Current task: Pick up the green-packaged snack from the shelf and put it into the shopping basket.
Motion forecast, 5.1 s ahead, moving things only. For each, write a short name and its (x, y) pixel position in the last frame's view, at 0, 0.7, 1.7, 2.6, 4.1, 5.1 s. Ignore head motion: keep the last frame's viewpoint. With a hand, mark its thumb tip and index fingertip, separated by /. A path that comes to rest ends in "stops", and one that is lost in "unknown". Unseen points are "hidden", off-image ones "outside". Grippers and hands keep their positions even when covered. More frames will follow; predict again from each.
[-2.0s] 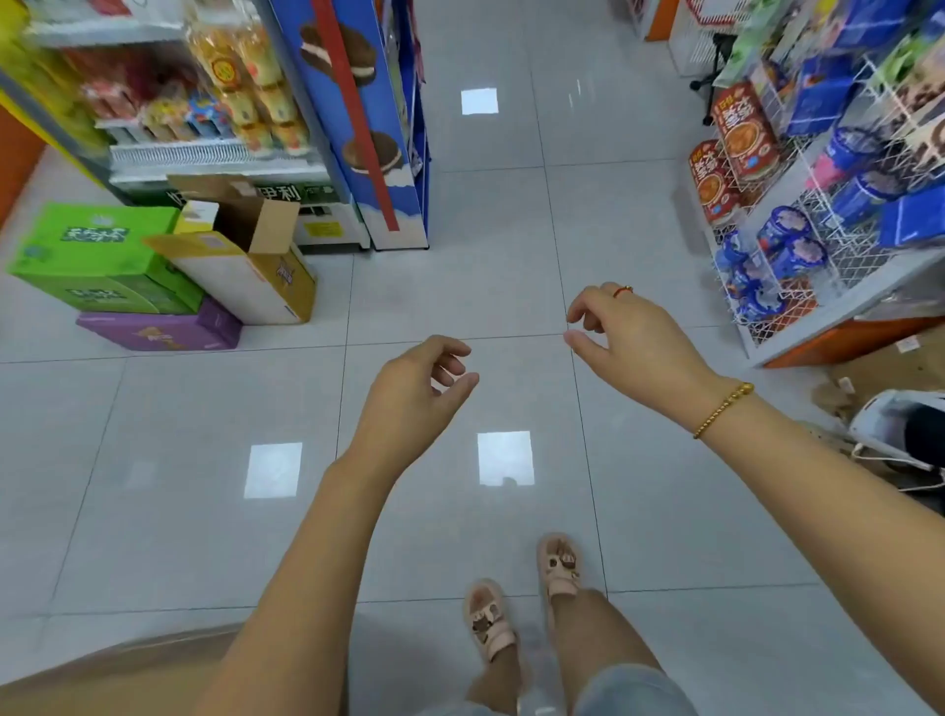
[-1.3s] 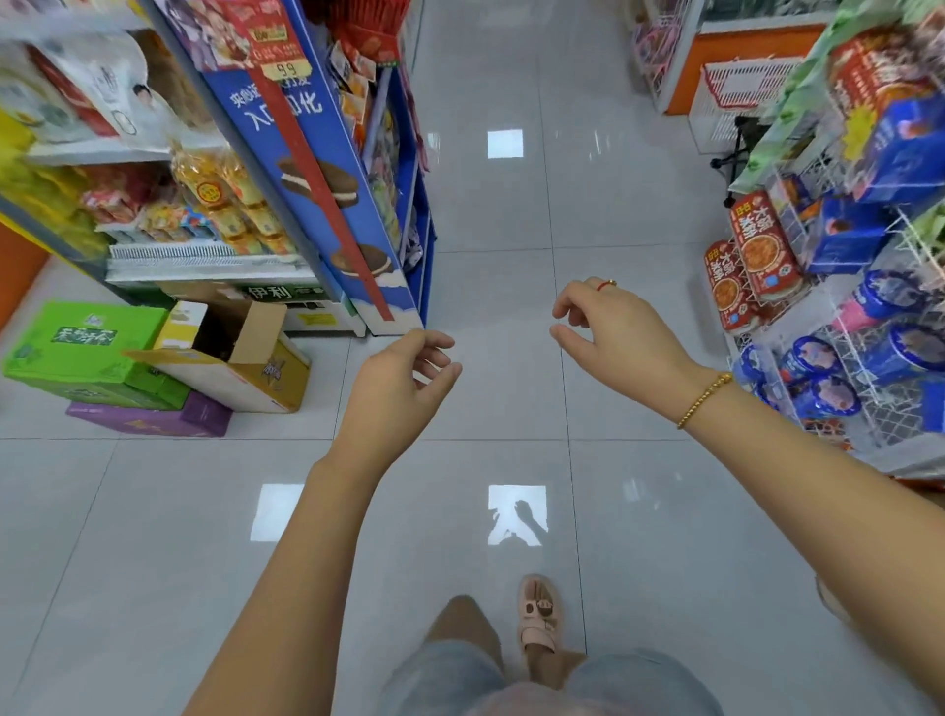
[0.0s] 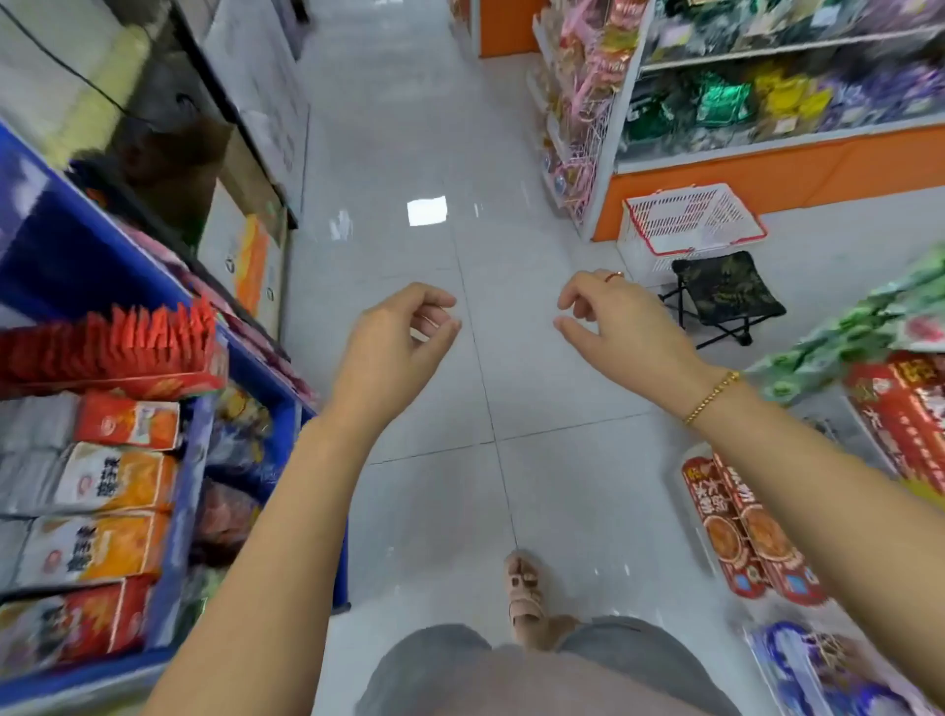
left hand: (450, 319)/(453, 304) (570, 128)/(574, 119) (749, 26)/(756, 19) outside (704, 111)/(704, 108) (728, 106)/(710, 85)
right hand: (556, 318)/(563, 304) (633, 145)/(640, 141) (822, 50)/(828, 50) outside (749, 101)/(747, 96) (750, 101)/(759, 95)

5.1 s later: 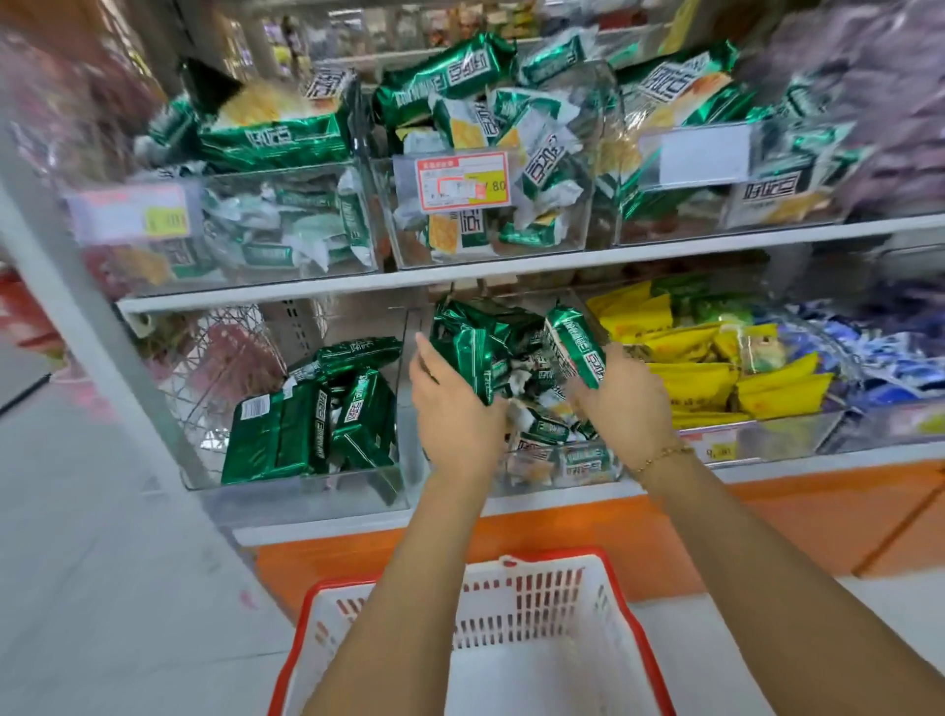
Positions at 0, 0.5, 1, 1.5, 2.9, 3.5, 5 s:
green cracker pack: (472, 351) (392, 415) (408, 646) (414, 708) hidden hidden hidden
green cracker pack: (576, 347) (600, 401) (525, 653) (428, 631) (404, 693) outside outside
green cracker pack: (276, 435) (276, 435) (276, 435) (276, 435) (276, 435) (295, 406) (241, 415)
green cracker pack: (363, 421) (363, 421) (363, 421) (363, 421) (363, 421) (363, 421) (371, 393)
left hand: (500, 390)/(417, 335) (382, 412)/(345, 407) (421, 636)/(440, 629) (365, 632)/(403, 634) (311, 680)/(296, 658) (307, 441)/(253, 405) (180, 388)/(171, 384)
right hand: (576, 373)/(606, 356) (625, 372)/(646, 385) (533, 595)/(530, 561) (465, 597)/(450, 618) (413, 683)/(421, 682) (317, 488)/(333, 458) (373, 370)/(375, 372)

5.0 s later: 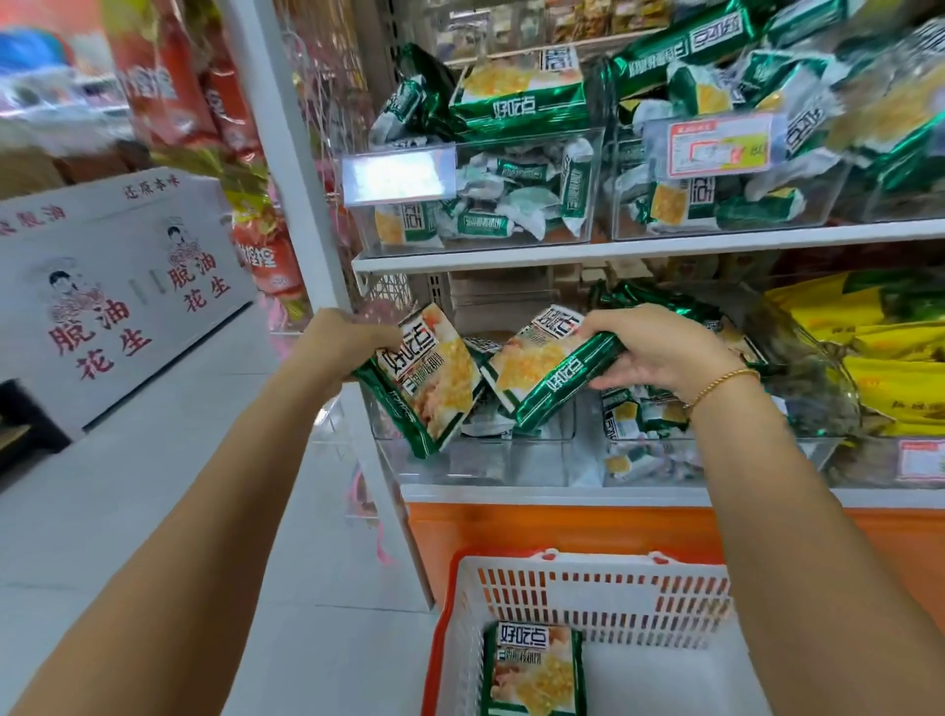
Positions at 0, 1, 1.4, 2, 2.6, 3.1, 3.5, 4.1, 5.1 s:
green cracker pack: (424, 376) outside outside (592, 702) (547, 715) (537, 694) (520, 694) (524, 688) hidden
green cracker pack: (549, 366) (651, 674) (610, 660) (604, 628) (558, 663) (540, 643) (517, 641) (522, 647) (522, 647)
green cracker pack: (507, 348) (507, 348) (507, 348) (507, 348) (507, 348) (507, 348) (507, 348) (507, 348) (449, 386)
left hand: (397, 342)/(383, 340) (564, 638)/(570, 643) (536, 631)/(557, 646) (512, 577)/(521, 595) (468, 643)/(448, 644) (470, 639)/(454, 633) (476, 639)/(459, 627) (434, 400)/(432, 429) (434, 385)/(437, 387)
right hand: (576, 339)/(579, 341) (635, 588)/(625, 578) (658, 651)/(632, 632) (652, 676)/(610, 648) (584, 684)/(573, 667) (559, 660)/(567, 633) (535, 661)/(535, 642) (523, 463)/(543, 493) (496, 322)/(507, 321)

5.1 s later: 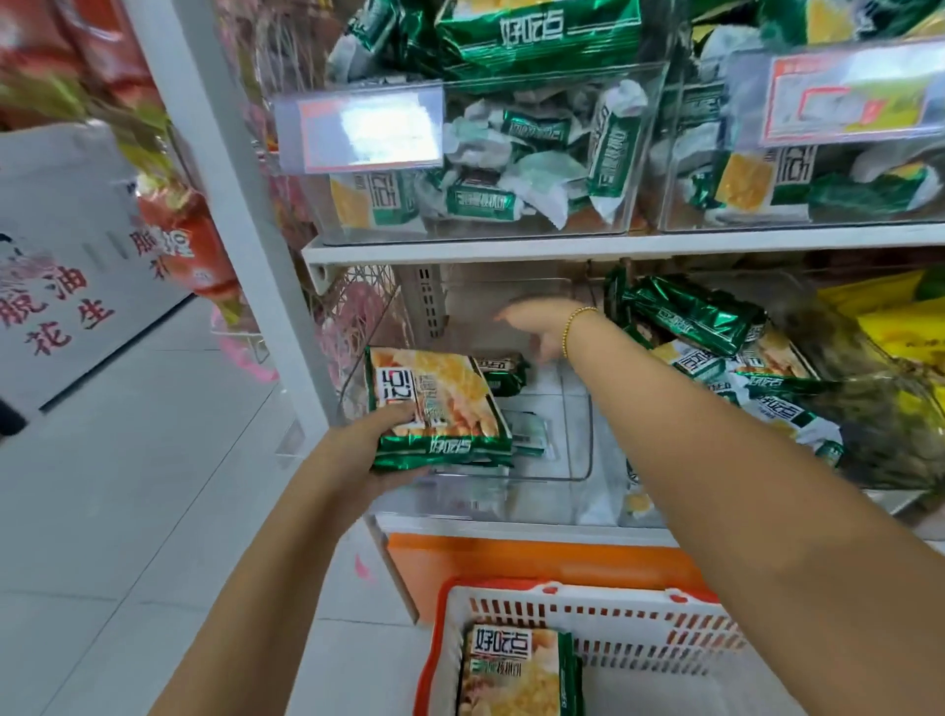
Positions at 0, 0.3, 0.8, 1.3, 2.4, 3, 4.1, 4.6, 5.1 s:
green cracker pack: (436, 409) (391, 476) (406, 559) (470, 676) outside outside outside hidden hidden
green cracker pack: (499, 373) (471, 378) (493, 346) (520, 579) (599, 708) (555, 701) (535, 675) (561, 706) (561, 706)
left hand: (416, 409)/(420, 409) (356, 488)/(379, 489) (398, 616)/(406, 562) (485, 670)/(512, 612) outside/(549, 691) (533, 700)/(543, 648) (534, 715)/outside (681, 351)/(666, 358) (682, 352)/(670, 352)
right hand: (495, 321)/(508, 317) (483, 376)/(488, 384) (499, 347)/(508, 352) (513, 666)/(583, 565) outside outside/(617, 691) (567, 677)/(603, 712) (767, 357)/(808, 309) (742, 334)/(730, 296)

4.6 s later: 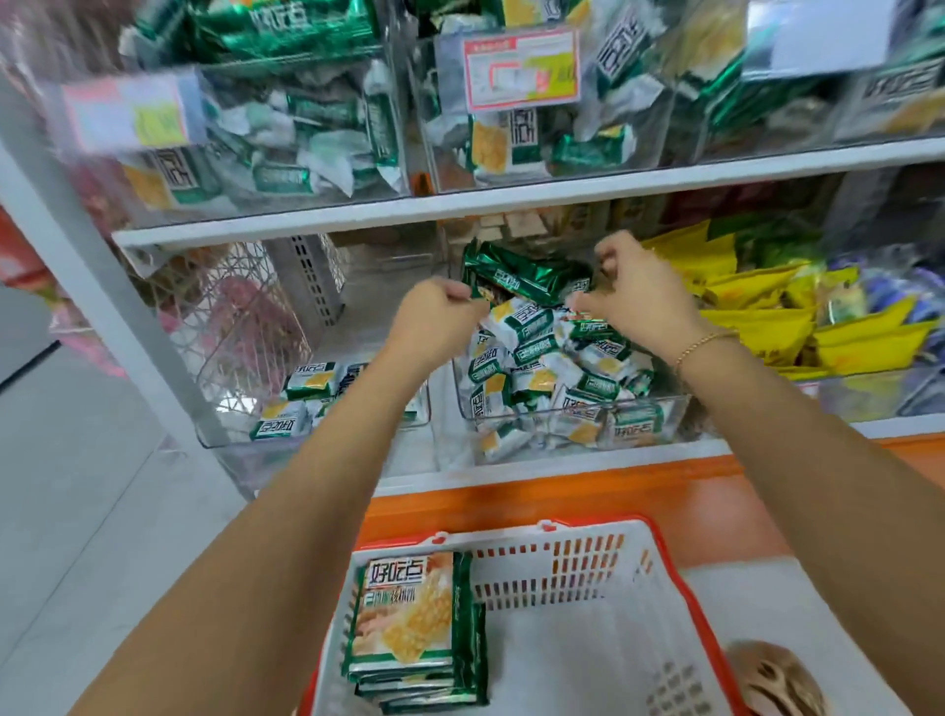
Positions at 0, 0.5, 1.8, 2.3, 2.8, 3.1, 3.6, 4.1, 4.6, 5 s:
green cracker pack: (475, 270) (469, 278) (420, 369) (532, 584) outside (444, 678) outside outside outside outside
green cracker pack: (532, 275) (518, 270) (616, 272) (707, 589) outside (441, 652) (434, 712) outside outside outside
left hand: (485, 300)/(479, 309) (507, 306)/(504, 308) (390, 386)/(398, 396) (475, 586)/(493, 568) (458, 665)/(490, 670) (367, 613)/(406, 613) (381, 635)/(423, 636) outside (356, 675)/(354, 666) (349, 701)/(315, 693)
right hand: (561, 300)/(595, 257) (561, 286)/(552, 255) (620, 252)/(626, 210) (666, 440)/(645, 406) (450, 627)/(439, 556) (466, 616)/(494, 562) (477, 662)/(466, 606) outside outside outside

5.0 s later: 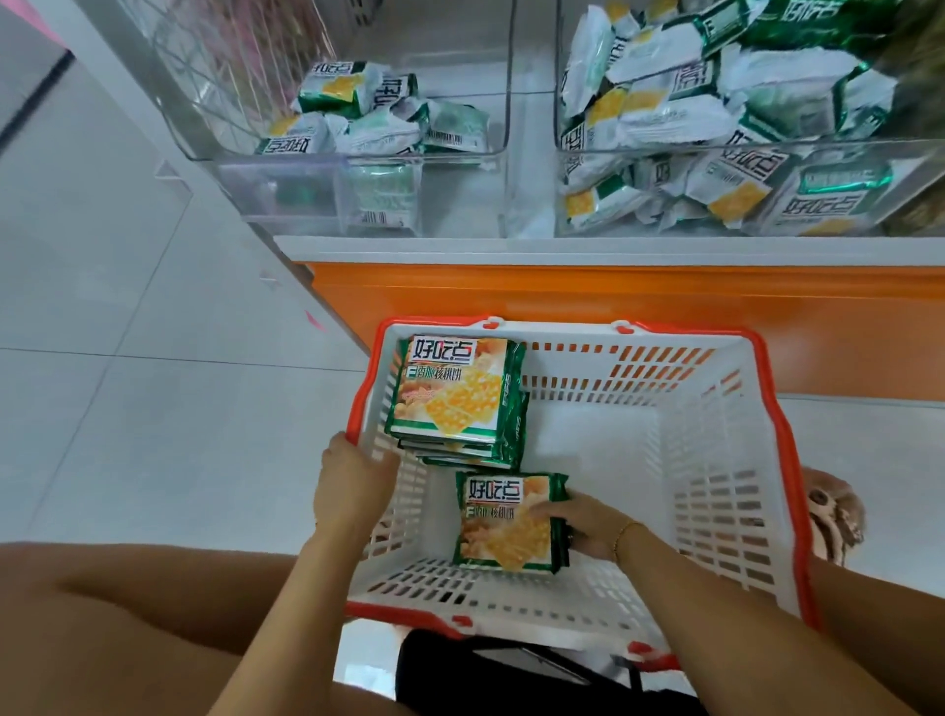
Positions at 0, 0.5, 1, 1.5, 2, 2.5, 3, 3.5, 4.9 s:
green cracker pack: (517, 564) (460, 561) hidden hidden hidden hidden hidden hidden hidden
green cracker pack: (509, 520) (458, 515) stops
green cracker pack: (820, 18) (820, 18) (820, 18) (820, 18) outside outside outside hidden (302, 261)
left hand: (389, 455)/(358, 442) (390, 450)/(359, 439) (393, 343)/(389, 323) outside outside outside outside unknown
right hand: (526, 520)/(526, 504) (472, 517)/(483, 516) (516, 415)/(547, 438) outside (751, 46)/outside outside outside unknown

